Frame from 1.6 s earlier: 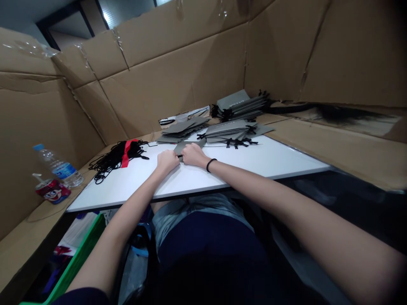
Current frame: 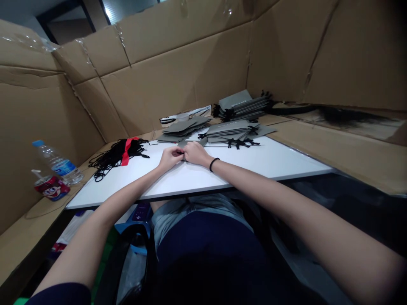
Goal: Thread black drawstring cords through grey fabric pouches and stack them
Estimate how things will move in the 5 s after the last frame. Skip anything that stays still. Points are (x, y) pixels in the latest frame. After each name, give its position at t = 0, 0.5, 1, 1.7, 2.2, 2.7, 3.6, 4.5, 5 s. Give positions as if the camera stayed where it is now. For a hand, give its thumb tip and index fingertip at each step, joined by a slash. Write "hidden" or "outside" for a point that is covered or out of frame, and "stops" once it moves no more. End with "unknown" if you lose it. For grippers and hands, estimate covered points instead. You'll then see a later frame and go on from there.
left hand: (185, 156)/(184, 154) (184, 158)/(182, 157) (183, 155)/(183, 153) (180, 154)/(180, 159) (180, 153)/(178, 159) (180, 154)/(178, 159) (183, 153)/(178, 160) (182, 152)/(176, 159) (180, 152)/(174, 158)

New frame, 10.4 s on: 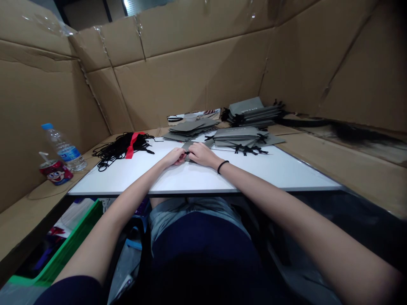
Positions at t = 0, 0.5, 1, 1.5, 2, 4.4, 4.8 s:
grey fabric pouch with black drawstring: (189, 147) (190, 146) (190, 145) (189, 146) (189, 146) (228, 114) (236, 131)
left hand: (186, 153)/(183, 157) (186, 155)/(186, 159) (185, 155)/(184, 159) (186, 154)/(183, 158) (184, 153)/(181, 158) (161, 142)/(162, 142) (161, 143)/(163, 144)
right hand: (189, 154)/(190, 157) (189, 154)/(190, 157) (188, 155)/(190, 157) (189, 154)/(190, 156) (187, 153)/(189, 157) (231, 121)/(233, 126) (229, 131)/(230, 130)

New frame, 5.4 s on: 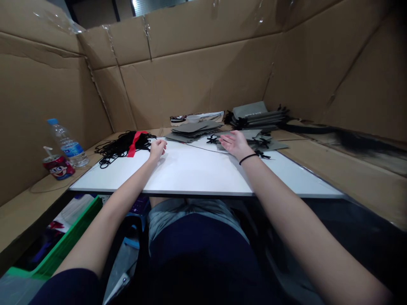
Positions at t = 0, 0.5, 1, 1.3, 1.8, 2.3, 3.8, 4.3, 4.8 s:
grey INTEX fabric pouch: hidden hidden hidden hidden hidden hidden (175, 100) (189, 139) (199, 137)
left hand: (165, 144)/(166, 145) (164, 146)/(166, 149) (163, 147)/(165, 150) (161, 144)/(163, 148) (160, 144)/(162, 147) (161, 144)/(163, 148) (160, 145)/(162, 147) (163, 149)/(164, 148) (156, 149)/(158, 145)
right hand: (229, 133)/(225, 132) (191, 144)/(189, 138) (181, 145)/(182, 141) (184, 144)/(184, 142) (185, 145)/(184, 145) (183, 145)/(184, 141) (188, 92)/(183, 85) (206, 129)/(208, 115) (217, 128)/(217, 125)

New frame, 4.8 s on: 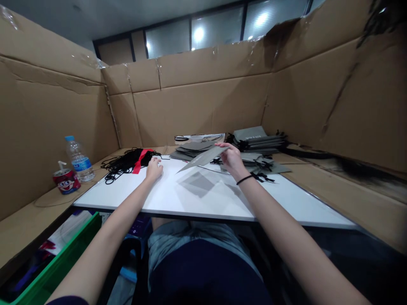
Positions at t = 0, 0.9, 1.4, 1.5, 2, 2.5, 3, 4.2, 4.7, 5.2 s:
grey INTEX fabric pouch: (203, 158) (180, 176) (182, 178) stops
left hand: (161, 167)/(163, 163) (155, 170)/(159, 169) (158, 160)/(159, 161) (158, 160)/(160, 159) (161, 163)/(163, 163) (157, 165)/(158, 163) (161, 164)/(161, 164) (154, 162)/(157, 165) (157, 165)/(158, 165) (157, 166)/(160, 164)
right hand: (221, 150)/(220, 148) (204, 180)/(200, 180) stops

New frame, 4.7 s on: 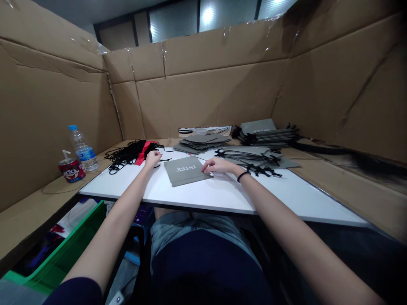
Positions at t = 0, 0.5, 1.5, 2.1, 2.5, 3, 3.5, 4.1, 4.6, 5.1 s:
black drawstring cord: hidden hidden (163, 160) (159, 145) (165, 122) (173, 90) (188, 106) (204, 122) (199, 138) (189, 158)
left hand: (160, 157)/(162, 157) (161, 157)/(163, 156) (163, 152)/(167, 150) (153, 146)/(155, 155) (147, 149)/(152, 156) (148, 148)/(152, 154) (145, 147)/(145, 156) (205, 126)/(215, 139) (163, 146)/(158, 150) (173, 151)/(167, 156)
right hand: (206, 172)/(203, 173) (206, 172)/(203, 173) (165, 164)/(166, 158) (164, 140)/(166, 148) (173, 95)/(174, 111) (189, 50)/(185, 74) unknown

